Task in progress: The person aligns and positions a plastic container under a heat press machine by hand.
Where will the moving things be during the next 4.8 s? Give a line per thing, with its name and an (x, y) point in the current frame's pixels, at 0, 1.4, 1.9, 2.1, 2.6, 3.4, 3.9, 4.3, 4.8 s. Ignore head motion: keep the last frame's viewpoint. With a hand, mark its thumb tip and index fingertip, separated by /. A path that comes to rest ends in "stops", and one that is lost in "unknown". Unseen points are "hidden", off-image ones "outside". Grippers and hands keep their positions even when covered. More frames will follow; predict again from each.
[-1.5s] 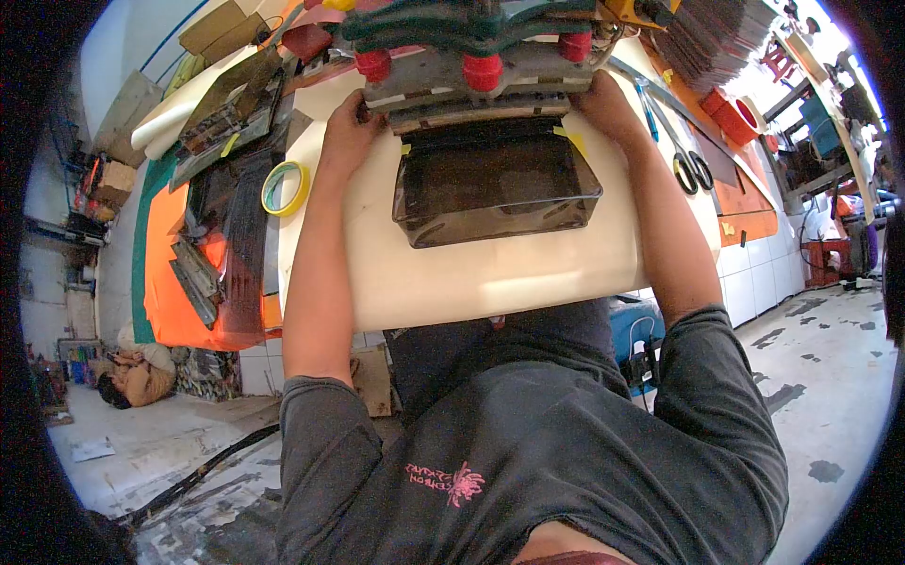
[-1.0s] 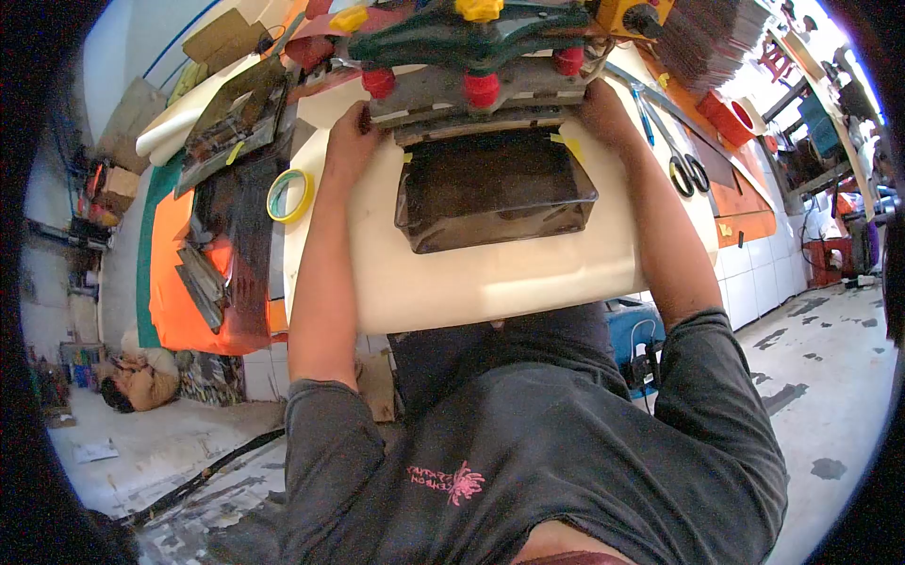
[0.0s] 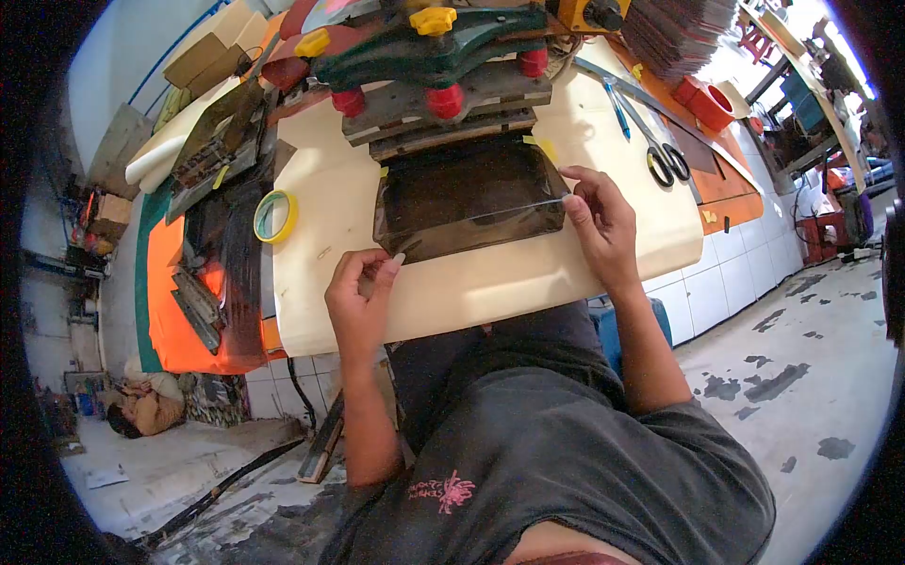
right hand: (571, 193)/(568, 174) (555, 210)/(552, 190) stops

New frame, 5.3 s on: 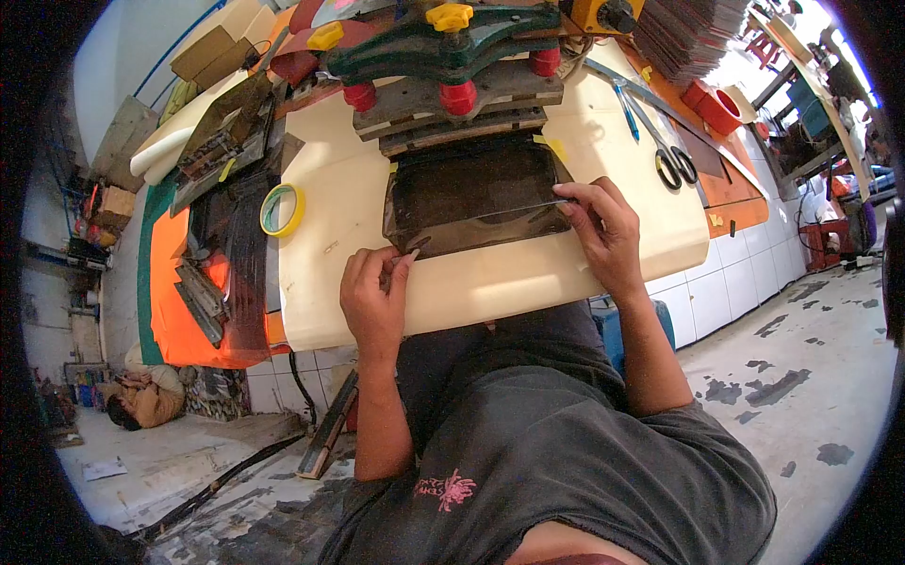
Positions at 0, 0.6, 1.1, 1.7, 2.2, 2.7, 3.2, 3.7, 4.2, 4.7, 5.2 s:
left hand: (407, 257)/(392, 255) (408, 258)/(393, 256) (407, 257)/(394, 256) (408, 257)/(394, 256) (408, 257)/(393, 257) (407, 258)/(393, 257) (409, 257)/(392, 257) (408, 259)/(392, 258) (386, 268)/(385, 248) (370, 172)/(370, 143) (377, 172)/(378, 151)
right hand: (564, 208)/(562, 190) (562, 209)/(568, 174) (560, 209)/(570, 172) (563, 216)/(562, 176) (576, 225)/(561, 177) (574, 222)/(560, 175) (573, 224)/(559, 176) (575, 226)/(562, 175) (602, 195)/(583, 145) (549, 133)/(546, 103) (549, 136)/(546, 108)

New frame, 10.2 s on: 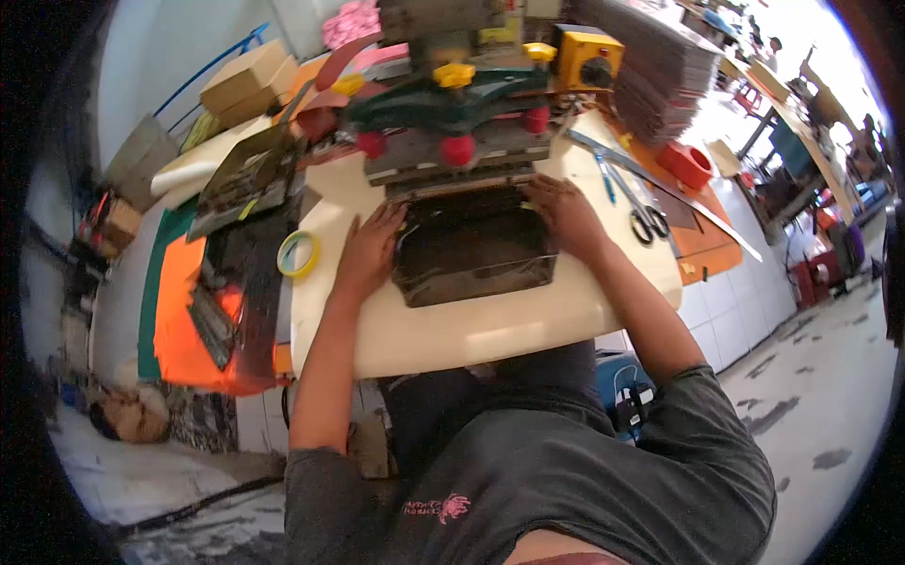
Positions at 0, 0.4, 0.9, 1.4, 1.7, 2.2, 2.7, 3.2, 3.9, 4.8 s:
left hand: (388, 236)/(400, 205) (390, 236)/(401, 206) (389, 232)/(400, 204) (388, 229)/(397, 206) (392, 220)/(394, 205) (382, 204)/(379, 197) (385, 202)/(380, 193) (383, 200)/(375, 185) unknown
right hand: (539, 206)/(525, 186) (541, 207)/(531, 182) (543, 204)/(532, 182) (533, 189)/(531, 170) (531, 183)/(530, 172) (537, 174)/(528, 161) stops

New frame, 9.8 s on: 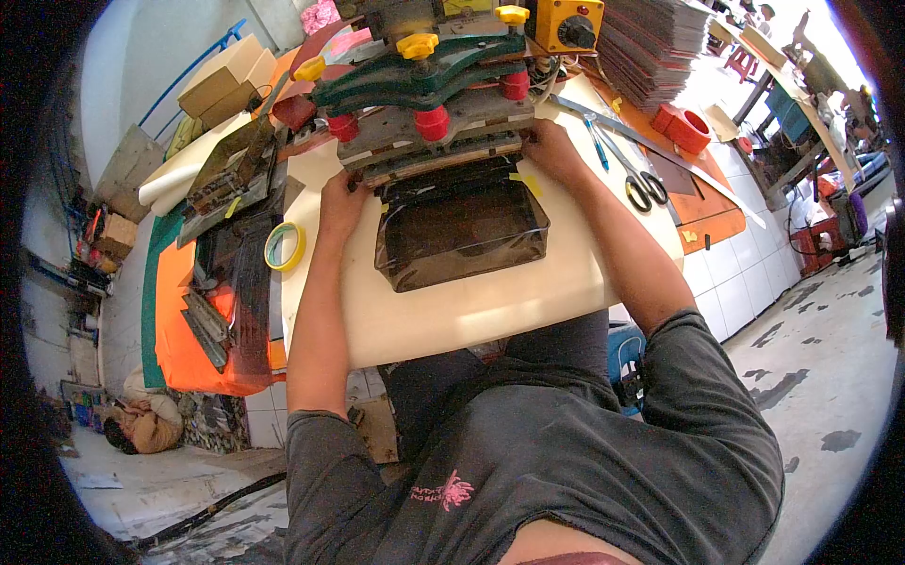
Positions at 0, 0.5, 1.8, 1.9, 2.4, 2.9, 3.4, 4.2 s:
right hand: (521, 139)/(513, 132) (525, 144)/(520, 131) (523, 141)/(520, 133) (522, 139)/(519, 131) (519, 140)/(513, 134) (521, 154)/(517, 136) (519, 156)/(514, 140) (513, 161)/(512, 154)

